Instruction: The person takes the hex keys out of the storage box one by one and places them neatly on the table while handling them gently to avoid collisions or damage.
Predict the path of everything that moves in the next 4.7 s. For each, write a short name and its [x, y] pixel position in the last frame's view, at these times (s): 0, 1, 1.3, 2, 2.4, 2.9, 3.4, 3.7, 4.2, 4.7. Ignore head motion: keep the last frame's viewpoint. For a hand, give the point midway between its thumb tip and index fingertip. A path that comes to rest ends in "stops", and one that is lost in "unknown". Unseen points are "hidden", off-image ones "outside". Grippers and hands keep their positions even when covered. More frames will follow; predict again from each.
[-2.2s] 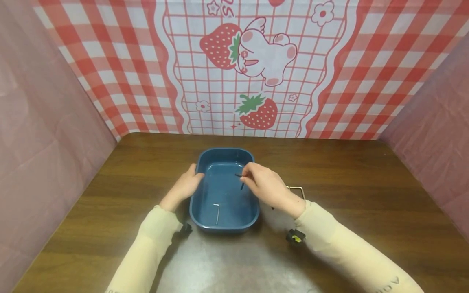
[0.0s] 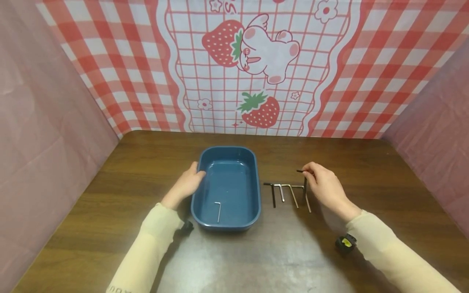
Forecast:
large black hex key: [305, 183] [311, 185] [313, 186] [309, 186] [308, 186] [307, 187] [314, 195] stops
right hand: [307, 171] [317, 184] [316, 186] [315, 186] [316, 187] [316, 186] [303, 179] [285, 176] [256, 176] [232, 188]

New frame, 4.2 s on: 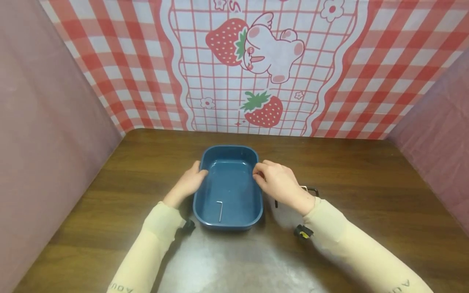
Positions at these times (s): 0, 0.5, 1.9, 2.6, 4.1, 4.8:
small silver hex key: [221, 209] [221, 209] [219, 206] [222, 202] [239, 183] [265, 168]
right hand: [258, 176] [234, 188] [227, 204] [228, 201] [245, 183] [270, 170]

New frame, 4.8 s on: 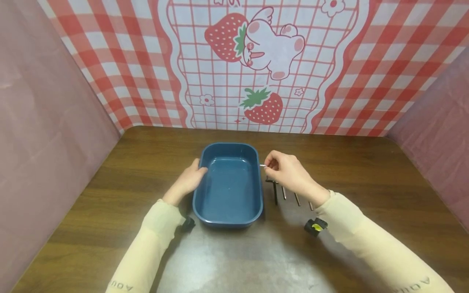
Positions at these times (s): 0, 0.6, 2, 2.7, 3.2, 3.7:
small silver hex key: [265, 166] [300, 172] [327, 198] [329, 199] [328, 197] [324, 190]
right hand: [270, 168] [304, 173] [325, 188] stops

